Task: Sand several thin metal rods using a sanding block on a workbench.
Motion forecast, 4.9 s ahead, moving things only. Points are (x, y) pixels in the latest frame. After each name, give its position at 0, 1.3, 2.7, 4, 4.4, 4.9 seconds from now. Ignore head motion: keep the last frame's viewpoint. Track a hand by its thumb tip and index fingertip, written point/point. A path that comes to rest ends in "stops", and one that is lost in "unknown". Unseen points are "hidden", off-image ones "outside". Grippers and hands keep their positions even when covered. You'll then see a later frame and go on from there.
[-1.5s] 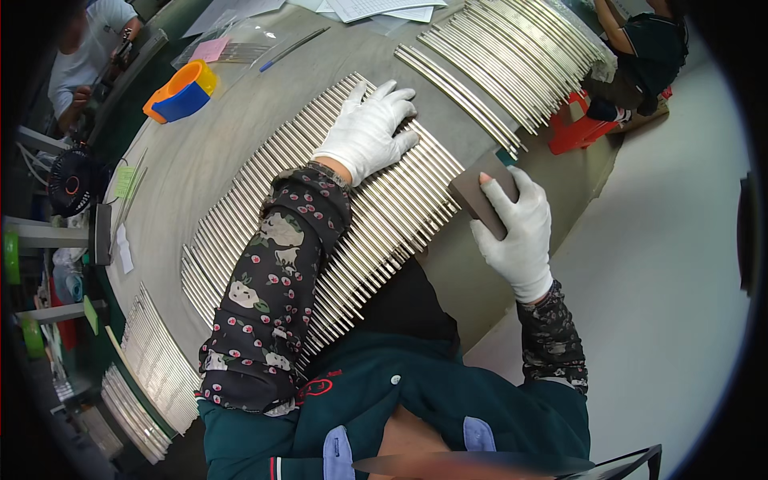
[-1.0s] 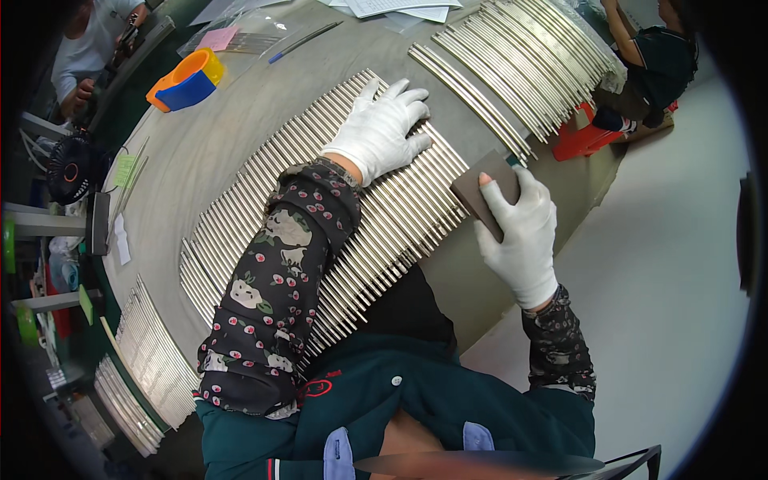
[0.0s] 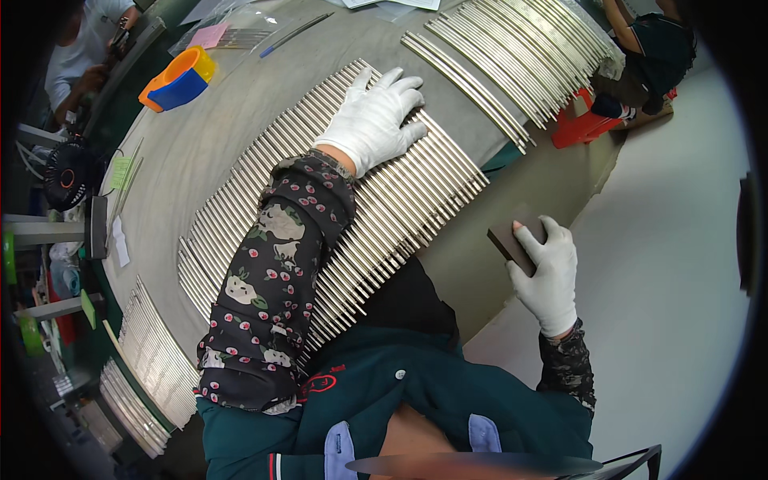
dark brown sanding block: (518, 238) (500, 230) (491, 210) (415, 317) (407, 317) (357, 320)
left hand: (420, 128)/(415, 102) (417, 128)/(418, 79) (53, 206)/(48, 209) (272, 207)/(269, 149) (262, 182)/(256, 139) (272, 178)/(270, 136)
right hand: (517, 263)/(519, 224) (495, 257)/(504, 214) (480, 240)/(486, 192) (418, 344)/(411, 307) (414, 343)/(403, 307) (389, 317)/(376, 278)

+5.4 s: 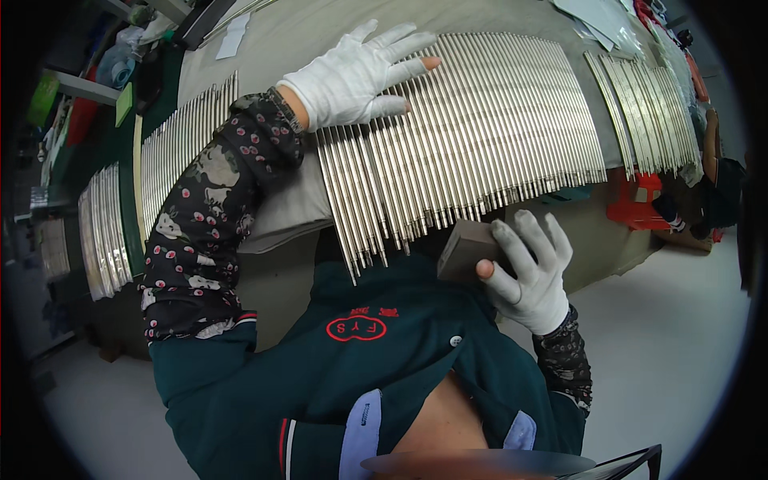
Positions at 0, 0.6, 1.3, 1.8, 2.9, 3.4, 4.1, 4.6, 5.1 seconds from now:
dark brown sanding block: (468, 252) (374, 281) (405, 253) (441, 233) (539, 153) (500, 200) (494, 202) (492, 198) (458, 81)
thin metal rod: hidden hidden hidden hidden hidden hidden (436, 133) (443, 118) (440, 120)
left hand: (406, 101)/(432, 54) (360, 139)/(381, 92) (373, 132)/(392, 81) (372, 138)/(391, 81) (383, 267)/(409, 222) (383, 49)/(393, 35) (403, 57)/(406, 54) (416, 28)/(414, 28) (417, 28)/(418, 29)
right hand: (482, 266)/(470, 256) (383, 300)/(366, 292) (412, 269)/(401, 262) (452, 247)/(433, 245) (529, 181)/(549, 135) (473, 246)/(511, 171) (468, 239)/(509, 174) (471, 233)/(506, 175) (439, 119)/(466, 58)

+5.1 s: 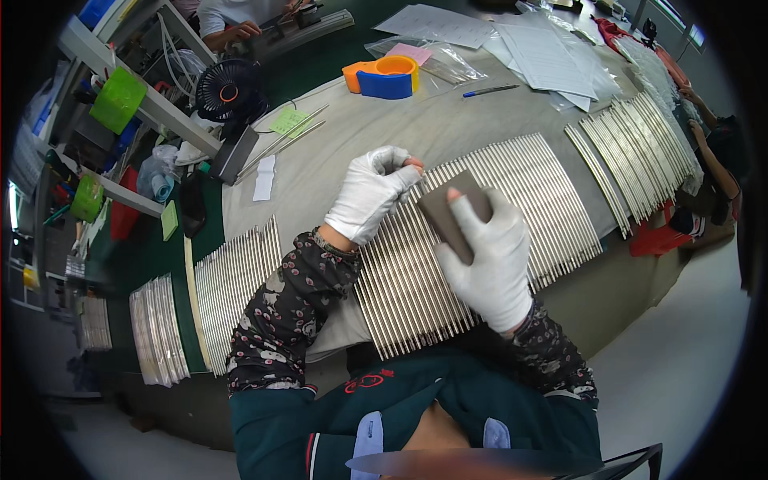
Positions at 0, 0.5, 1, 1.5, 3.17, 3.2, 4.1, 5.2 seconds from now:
dark brown sanding block: (455, 214) (456, 208) (451, 199) (478, 204) (449, 184) (464, 170) (454, 186) (470, 160)
left hand: (416, 168)/(417, 166) (420, 164)/(421, 160) (422, 167)/(423, 166) (423, 162)/(422, 162) (457, 312)/(472, 258) stops
right hand: (445, 248)/(458, 193) (444, 240)/(453, 191) (442, 230)/(452, 180) (468, 234)/(477, 189) (466, 187)/(471, 152) (462, 189)/(465, 155) (454, 203)/(453, 167) (463, 178)/(467, 150)

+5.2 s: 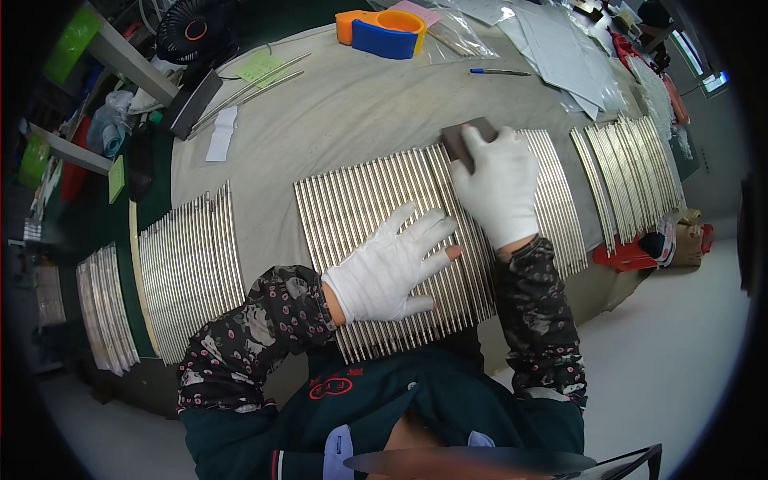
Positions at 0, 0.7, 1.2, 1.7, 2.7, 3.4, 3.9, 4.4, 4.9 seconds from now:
dark brown sanding block: (469, 144) (440, 170) (525, 193) (533, 240) (418, 251) (401, 315) (402, 314) (396, 311) (376, 222)
large row of thin metal rods: (444, 236) (444, 236) (440, 231) (481, 224) stops
left hand: (428, 306)/(453, 250) (427, 305)/(445, 254) (427, 361)/(453, 309) (380, 363)/(398, 318) (356, 347)/(365, 298) (322, 176)/(334, 163) (328, 170)/(335, 160) (316, 155)/(322, 143) (316, 157)/(325, 148)
right hand: (457, 163)/(467, 133) (425, 202)/(427, 162) (521, 212)/(532, 172) (525, 262)/(539, 220) (414, 285)/(415, 230) (395, 351)/(393, 300) (395, 348)/(395, 298) (392, 338)/(390, 295) (356, 257)/(390, 185)

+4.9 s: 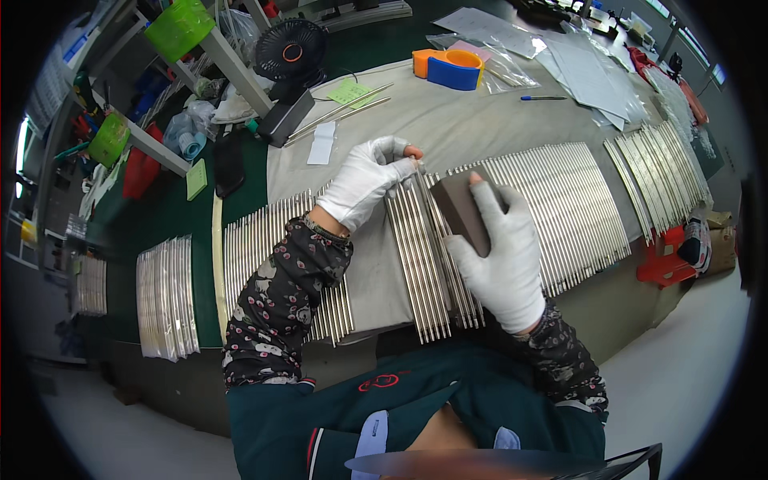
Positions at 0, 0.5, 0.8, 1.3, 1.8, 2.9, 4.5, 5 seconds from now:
dark brown sanding block: (468, 209) (476, 188) (449, 201) (447, 209) (500, 220) (428, 301) (454, 221) (473, 226)
left hand: (415, 162)/(419, 156) (420, 165)/(421, 157) (418, 163)/(421, 157) (417, 161)/(418, 154) (417, 172)/(415, 165) (397, 178)/(392, 173) unknown
right hand: (451, 240)/(478, 179) (464, 211)/(482, 163) (441, 225)/(451, 174) (447, 233)/(454, 182) (487, 246)/(503, 197) (432, 344)/(417, 288) (440, 248)/(445, 201) (468, 250)/(472, 204)

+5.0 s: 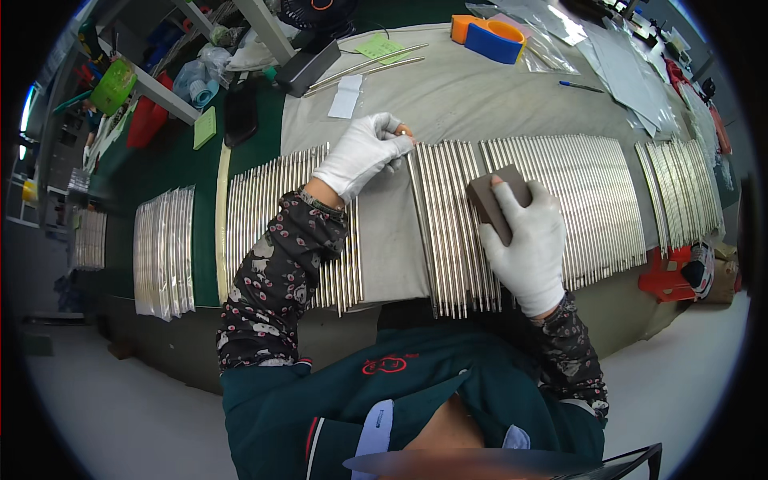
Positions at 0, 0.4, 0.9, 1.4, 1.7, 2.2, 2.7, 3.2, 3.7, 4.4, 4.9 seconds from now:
dark brown sanding block: (499, 203) (552, 236) (553, 243) (561, 248) (575, 248) (584, 254) (570, 257) (513, 273) (513, 271) (536, 217) (534, 222)
small bunch of thin metal rods: (456, 228) (456, 228) (451, 226) (451, 226) (450, 224) (436, 227) stops
left hand: (413, 139)/(410, 137) (448, 264)/(473, 197) (432, 346)/(457, 281) (434, 351)/(459, 300) (444, 353)/(464, 303) (456, 346)/(483, 287) (467, 351)/(496, 303) (453, 154)/(447, 130) (466, 140)/(460, 122) (462, 127)/(455, 121) (465, 123)/(457, 118)
right hand: (490, 227)/(501, 180) (534, 267)/(557, 212) (537, 277)/(561, 216) (544, 278)/(567, 221) (558, 276)/(583, 222) (567, 282)/(593, 230) (553, 286)/(579, 232) (494, 316)/(517, 254) (495, 308)/(518, 255) (518, 237)/(542, 193) (518, 245)/(539, 200)

